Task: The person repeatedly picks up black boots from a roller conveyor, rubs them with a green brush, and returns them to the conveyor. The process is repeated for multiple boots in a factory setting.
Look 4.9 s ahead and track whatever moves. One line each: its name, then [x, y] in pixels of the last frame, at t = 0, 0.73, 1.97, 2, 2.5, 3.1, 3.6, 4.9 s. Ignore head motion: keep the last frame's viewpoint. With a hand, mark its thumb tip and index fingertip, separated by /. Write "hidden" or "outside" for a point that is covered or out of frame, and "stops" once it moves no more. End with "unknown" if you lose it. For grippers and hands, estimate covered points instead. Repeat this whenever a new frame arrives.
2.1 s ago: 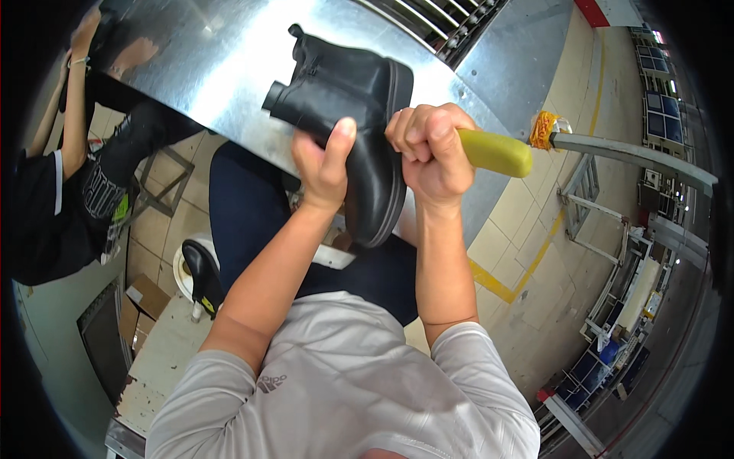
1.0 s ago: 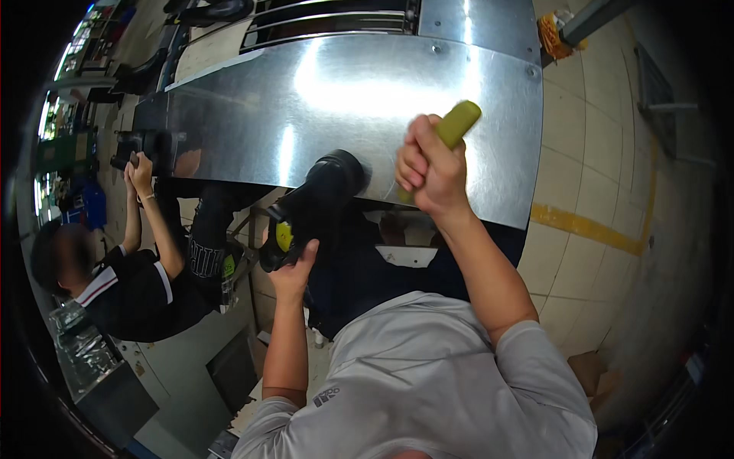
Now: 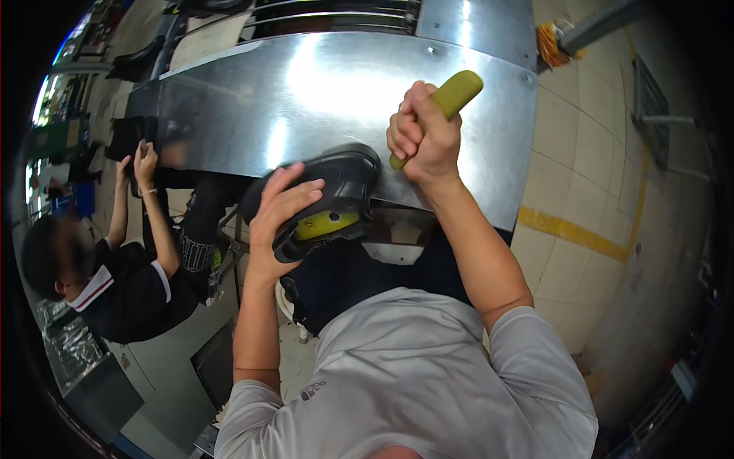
green stick-shaped brush tool: [436, 118] [435, 108] [265, 103] [261, 103] [214, 129] [177, 76] [490, 168] [438, 114]
black leather ankle boot: [321, 201] [339, 192] [329, 183] [328, 181] [326, 184] [327, 163] [301, 126] [312, 161]
left hand: [328, 227]/[316, 192] [347, 230]/[341, 201] [361, 225]/[376, 211] [362, 225]/[376, 210] [360, 227]/[373, 213] [366, 193]/[361, 163] [230, 85]/[260, 61] [389, 169]/[375, 122]
right hand: [420, 84]/[410, 109] [414, 87]/[411, 112] [242, 109]/[267, 112] [239, 109]/[264, 112] [198, 135]/[221, 137] [163, 83]/[181, 85] [505, 128]/[474, 132] [422, 86]/[431, 97]

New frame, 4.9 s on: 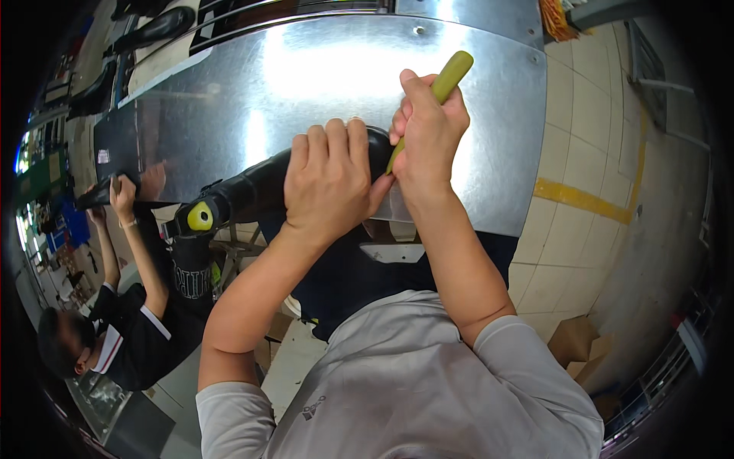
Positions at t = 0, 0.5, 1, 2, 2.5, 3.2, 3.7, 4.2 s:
green stick-shaped brush tool: [430, 106] [442, 101] [421, 87] [317, 54] [388, 66] [484, 118] [455, 76] [387, 40]
black leather ankle boot: [287, 178] [279, 176] [292, 184] [266, 156] [269, 162] [262, 174] [290, 172] [304, 184]
left hand: [377, 174]/[353, 123] [386, 165]/[350, 123] [392, 174]/[357, 131] [353, 147]/[340, 150] [348, 134]/[338, 137] [218, 217]/[181, 228] [270, 222]/[231, 189] [295, 242]/[270, 223]
right hand: [408, 72]/[420, 84] [425, 64]/[434, 70] [383, 64]/[391, 64] [280, 70]/[289, 66] [345, 67]/[351, 103] [466, 79]/[443, 75] [443, 28]/[437, 58] [346, 14]/[364, 45]

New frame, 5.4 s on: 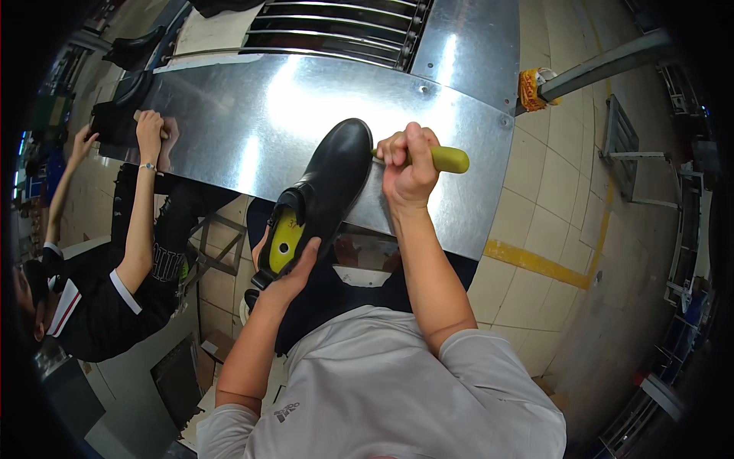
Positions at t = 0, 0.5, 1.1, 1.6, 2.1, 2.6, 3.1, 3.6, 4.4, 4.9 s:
green stick-shaped brush tool: [422, 156] [434, 115] [447, 106] [465, 114] [421, 116] [414, 138] [411, 132] [446, 118] [422, 102] [435, 166]
black leather ankle boot: [319, 195] [255, 249] outside hidden hidden hidden hidden hidden hidden hidden
black leather ankle boot: [224, 5] [224, 5] [224, 5] [224, 5] [224, 5] [218, 13] [212, 19] [337, 179] stops
left hand: [315, 241]/[296, 217] [241, 276]/[232, 256] outside outside [185, 72]/[171, 75] outside/[205, 24] [212, 26]/[217, 22] [328, 170]/[331, 155] [349, 184]/[348, 182] [351, 184]/[350, 181]
right hand: [420, 123]/[407, 147] [424, 87]/[424, 87] [430, 84]/[435, 83] [453, 86]/[446, 76] [400, 121]/[415, 118] [392, 139]/[409, 138] [395, 130]/[410, 130] [441, 95]/[437, 98] [407, 70]/[402, 92] [431, 129]/[419, 155]

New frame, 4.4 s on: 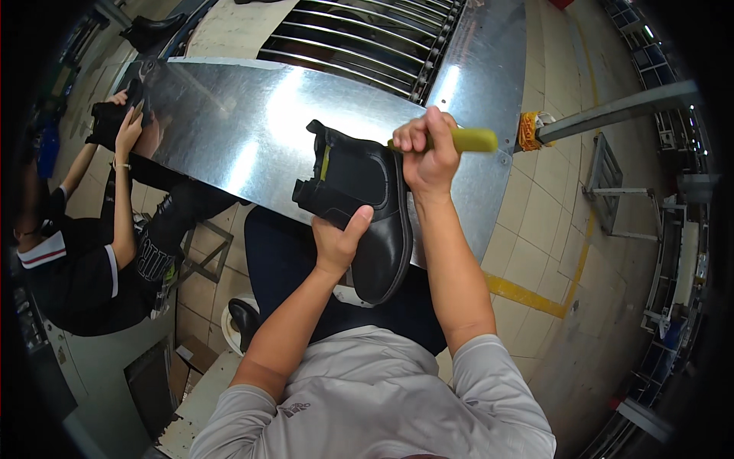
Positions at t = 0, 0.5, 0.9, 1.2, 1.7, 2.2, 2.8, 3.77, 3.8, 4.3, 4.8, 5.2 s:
green stick-shaped brush tool: [444, 141] [452, 200] [457, 206] [453, 214] [453, 264] [368, 357] [459, 207] [468, 211] [467, 210] [468, 204] [472, 184] [411, 184]
black leather ankle boot: [365, 207] [356, 202] [359, 205] [356, 208] [365, 215] [356, 210] [402, 222] [445, 254] [446, 254] [459, 228] [463, 205] [379, 242]
left hand: [366, 207]/[363, 206] [368, 208]/[365, 204] [370, 206]/[367, 203] [371, 209]/[368, 207] [372, 202]/[368, 199] [365, 194]/[358, 183] [351, 208]/[335, 168] [351, 258]/[347, 229] [351, 256]/[347, 228] [360, 244]/[358, 212] [366, 224]/[360, 175] [312, 276]/[275, 233]
right hand: [435, 110]/[427, 129] [453, 168]/[439, 189] [458, 176]/[443, 198] [462, 191]/[444, 209] [438, 244]/[429, 253] [335, 348]/[342, 339] [468, 178]/[452, 190] [486, 184]/[465, 197] [486, 184]/[465, 197] [484, 180]/[467, 191] [469, 161]/[456, 175] [403, 163]/[387, 170]

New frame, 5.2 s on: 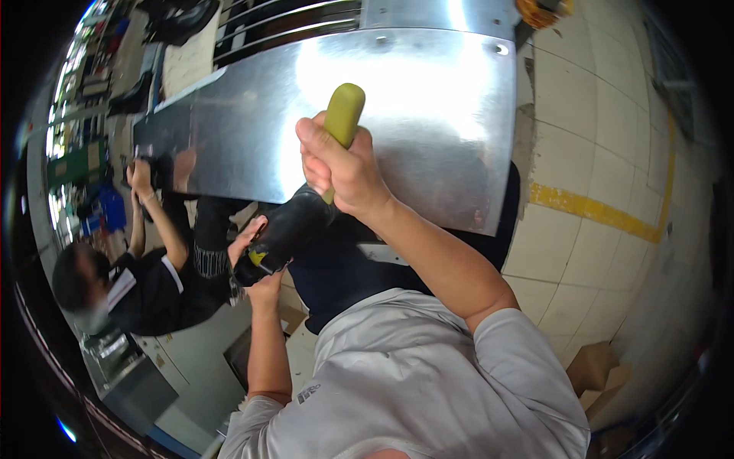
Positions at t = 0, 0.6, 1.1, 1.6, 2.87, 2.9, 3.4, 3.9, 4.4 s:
green stick-shaped brush tool: [338, 138] [335, 159] [291, 160] [315, 169] [451, 131] [452, 130] [457, 124] [440, 134] [275, 140]
black leather ankle boot: [287, 232] [302, 248] [296, 249] [278, 236] [274, 235] [273, 235] [263, 236] [293, 212] [296, 210]
left hand: [297, 256]/[254, 228] [305, 268]/[282, 252] [302, 264]/[275, 244] [292, 251]/[259, 230] [273, 248]/[252, 236] [273, 248]/[252, 236] [277, 245]/[247, 234] [315, 242]/[305, 235] [319, 246]/[316, 246]
right hand: [306, 124]/[304, 135] [334, 109]/[323, 136] [271, 135]/[284, 152] [291, 134]/[300, 148] [443, 93]/[440, 98] [445, 93]/[441, 98] [445, 85]/[444, 91] [438, 92]/[425, 95] [257, 146]/[273, 144]

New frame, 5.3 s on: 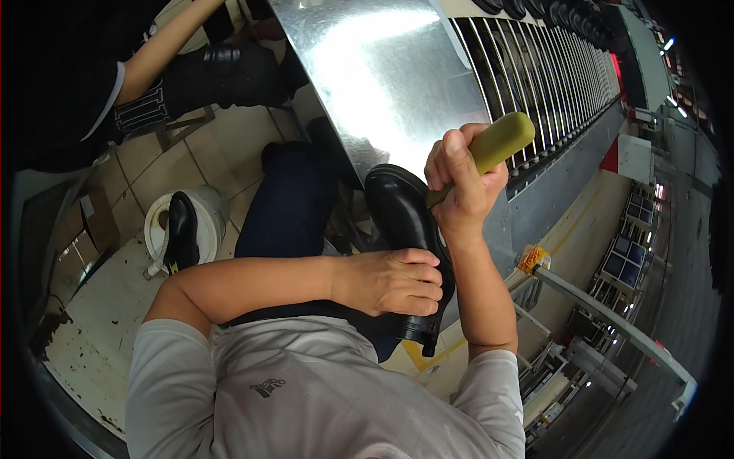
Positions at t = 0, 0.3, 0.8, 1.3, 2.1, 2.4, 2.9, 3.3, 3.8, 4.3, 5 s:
green stick-shaped brush tool: [479, 156] [461, 131] [436, 84] [547, 323] [486, 255] [492, 254] [496, 235] [466, 250] [410, 283] [451, 282] [453, 254]
black leather ankle boot: [413, 247] [413, 246] [419, 244] [444, 187] [436, 249] [456, 241] [465, 237] [407, 268] [330, 280] [332, 278] [345, 285]
left hand: [411, 303]/[428, 307] [417, 302]/[434, 306] [423, 295]/[453, 289] [467, 131]/[444, 79] [404, 279]/[429, 234] [426, 271]/[444, 210] [440, 276]/[459, 206] [343, 300]/[344, 235] [254, 276]/[283, 242] [371, 268]/[360, 245] [377, 277]/[364, 248]
right hand: [451, 134]/[457, 147] [425, 110]/[438, 124] [399, 68]/[407, 81] [563, 311]/[555, 304] [507, 243]/[494, 235] [513, 242]/[505, 234] [513, 221]/[503, 217] [471, 239]/[462, 229] [396, 267]/[405, 250] [455, 262]/[450, 251] [451, 233]/[447, 233]

